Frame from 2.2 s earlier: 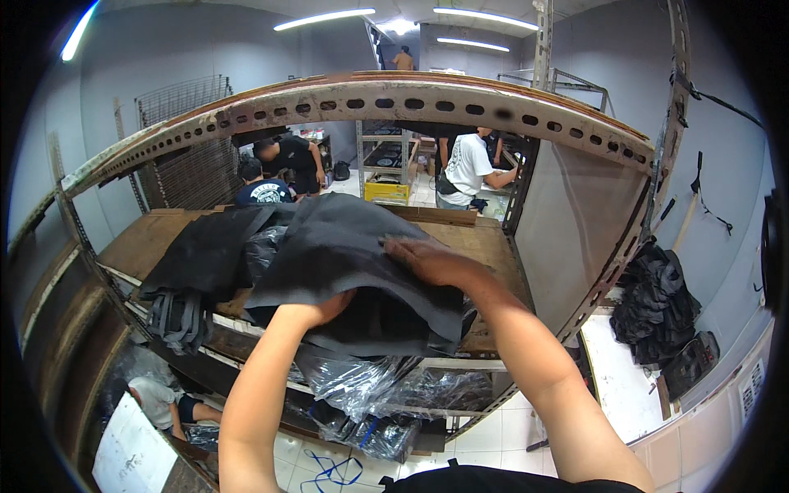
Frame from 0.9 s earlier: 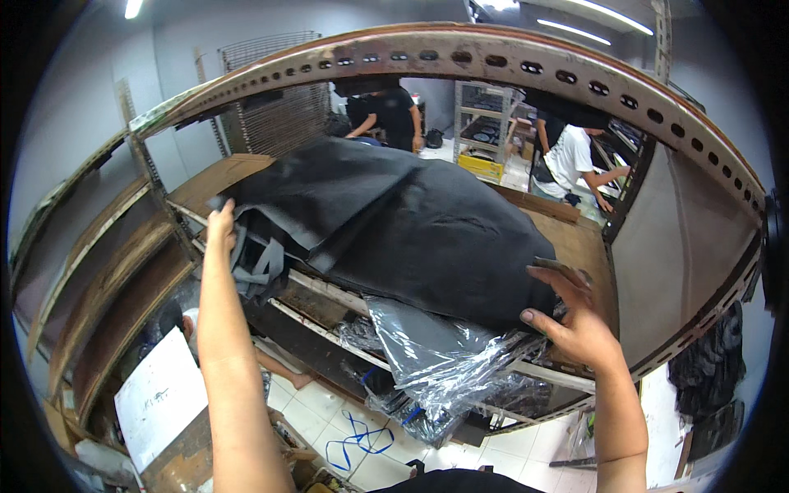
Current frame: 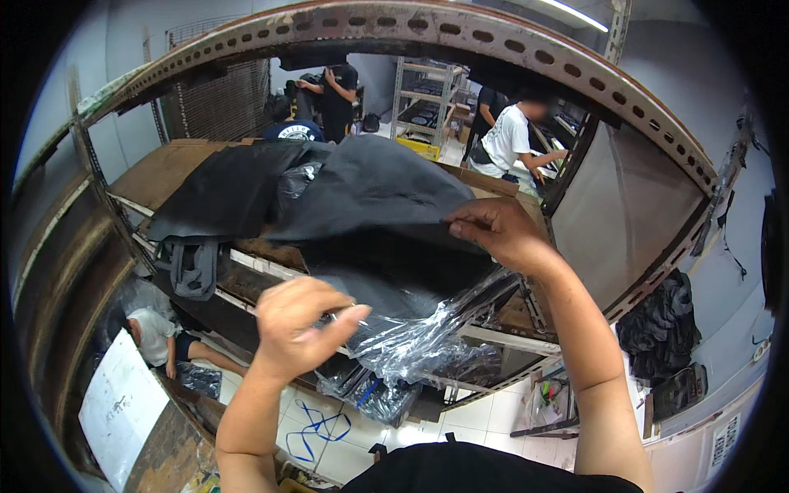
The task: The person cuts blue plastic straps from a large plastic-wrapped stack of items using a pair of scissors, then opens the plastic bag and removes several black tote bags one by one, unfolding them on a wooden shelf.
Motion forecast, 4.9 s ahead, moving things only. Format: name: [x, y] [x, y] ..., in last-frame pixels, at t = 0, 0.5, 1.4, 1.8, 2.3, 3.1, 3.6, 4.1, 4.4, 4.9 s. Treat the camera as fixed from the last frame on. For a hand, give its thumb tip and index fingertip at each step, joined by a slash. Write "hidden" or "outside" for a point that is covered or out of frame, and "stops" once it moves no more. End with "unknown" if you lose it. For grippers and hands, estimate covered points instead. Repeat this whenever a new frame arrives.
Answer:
black tote bag: [376, 195] [384, 208] [417, 216] [406, 206] [411, 220] [387, 251] [285, 187] [236, 197] stops
black tote bag: hidden hidden hidden hidden hidden hidden [412, 215] [412, 215] [380, 205] [380, 208]
left hand: [357, 303]/[344, 298] [393, 229]/[396, 251] [414, 289]/[394, 283] [410, 225]/[411, 189] [393, 287]/[391, 272] [290, 243]/[290, 250] [175, 182]/[173, 184] [191, 198]/[186, 196] [309, 281]/[301, 265] [377, 273]/[364, 260]
right hand: [456, 237]/[459, 228] [435, 275]/[461, 266] [471, 198]/[474, 201] [440, 247]/[445, 242] [448, 224]/[441, 210] [432, 258]/[437, 222] [504, 268]/[514, 227] [437, 275]/[435, 255] [436, 262]/[437, 252] [433, 236]/[441, 231]

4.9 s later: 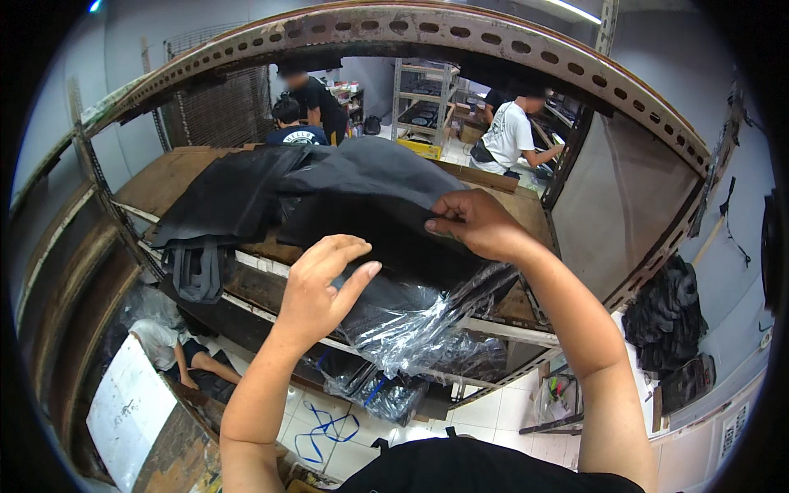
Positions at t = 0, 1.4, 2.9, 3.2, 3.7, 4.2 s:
black tote bag: [376, 203] [386, 218] [297, 196] [229, 192] stops
black tote bag: hidden hidden [415, 228] [415, 228] [377, 201] [382, 195]
left hand: [374, 265]/[362, 254] [403, 249]/[400, 220] [199, 176]/[202, 175] [161, 216]/[159, 232] [240, 256]/[231, 243] [412, 301]/[412, 265]
right hand: [430, 229]/[438, 225] [432, 213]/[455, 219] [464, 244]/[473, 204] [439, 278]/[435, 239] [443, 268]/[438, 259] [439, 239]/[446, 237]

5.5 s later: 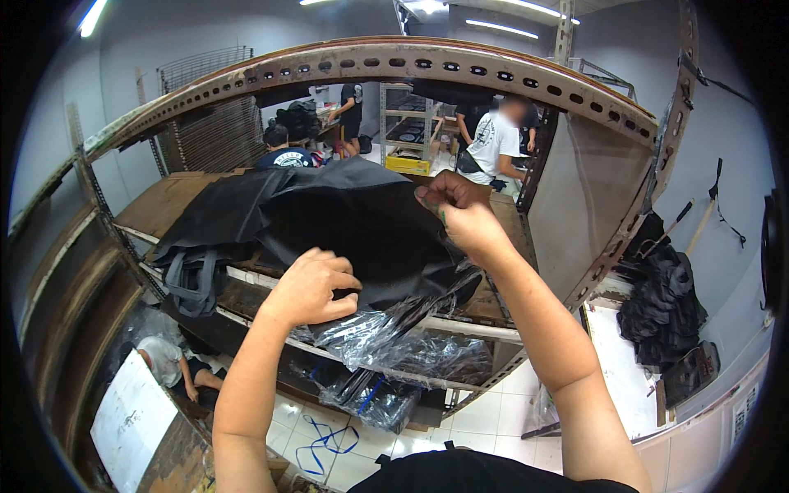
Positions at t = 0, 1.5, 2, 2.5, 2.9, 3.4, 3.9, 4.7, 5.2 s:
black tote bag: [364, 234] [343, 260] [253, 222] [212, 215] stops
black tote bag: hidden hidden [359, 217] [359, 217] [335, 210] [346, 215] [350, 222] stops
left hand: [348, 290]/[349, 283] [247, 272]/[268, 285] [170, 209]/[173, 221] [128, 244]/[135, 267] [236, 261]/[230, 254] [361, 320]/[345, 299] [363, 249]/[361, 269] [366, 255]/[367, 270] [368, 256]/[372, 270]
right hand: [412, 194]/[421, 201] [385, 254]/[388, 226] [437, 251]/[440, 213] [371, 272]/[368, 232] [337, 272]/[347, 263] [397, 264]/[418, 255] [393, 271]/[393, 267] [387, 260]/[390, 259] [381, 263]/[387, 265]

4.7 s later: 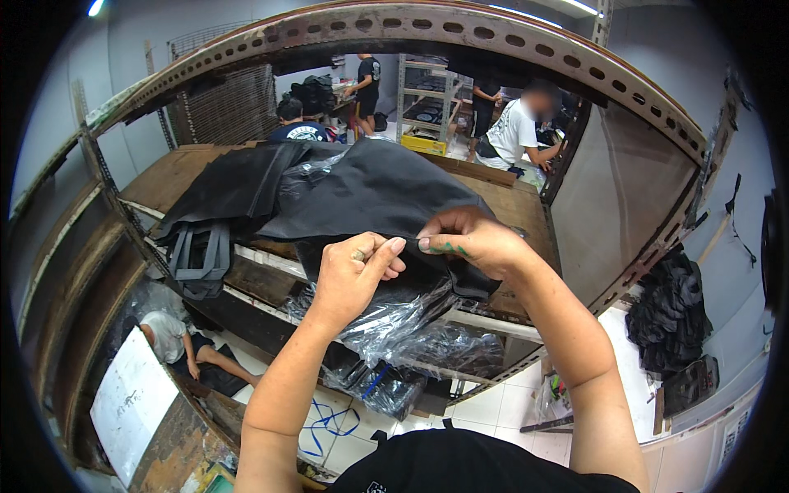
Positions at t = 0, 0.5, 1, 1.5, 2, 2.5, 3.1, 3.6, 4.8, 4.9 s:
black tote bag: [376, 203] [381, 200] [377, 206] [403, 216] [391, 213] [388, 235] [379, 263] [215, 186] stops
left hand: [399, 240]/[397, 256] [401, 242]/[402, 256] [392, 253]/[384, 270] [403, 256]/[390, 222] [389, 219]/[392, 198] [295, 354]/[304, 339] [261, 258]/[267, 256] [149, 208]/[155, 208] [303, 401]/[300, 400] [321, 409]/[319, 408]
right hand: [420, 247]/[421, 245] [413, 250]/[419, 252] [425, 219]/[427, 215] [452, 176]/[456, 174] [449, 181]/[446, 180] [430, 214]/[433, 198] [410, 257]/[420, 219] [501, 296]/[509, 273] [509, 337]/[513, 315] [508, 334]/[513, 309]

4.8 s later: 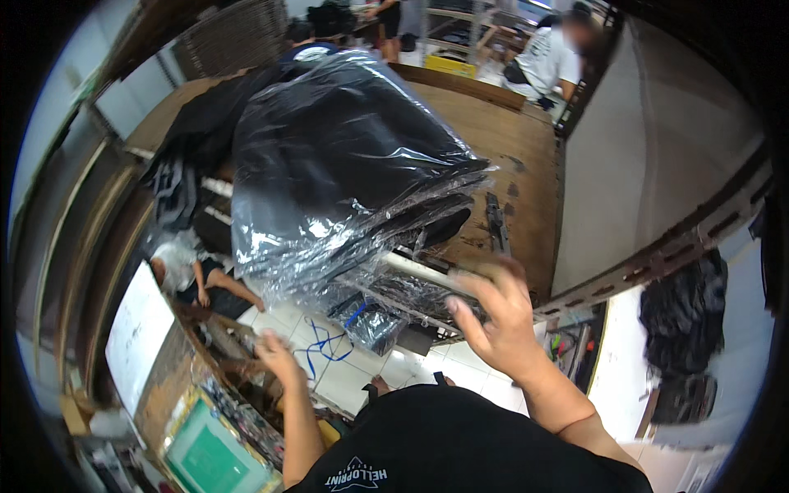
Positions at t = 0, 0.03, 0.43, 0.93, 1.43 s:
left hand: [266, 332]/[267, 330] [283, 341]/[285, 340] [415, 404]/[404, 398] [424, 450]/[410, 441] outside/[416, 491]
right hand: [454, 304]/[460, 277] [456, 299]/[466, 268] [454, 296]/[471, 261] [461, 272]/[480, 255] [455, 213]/[476, 199]

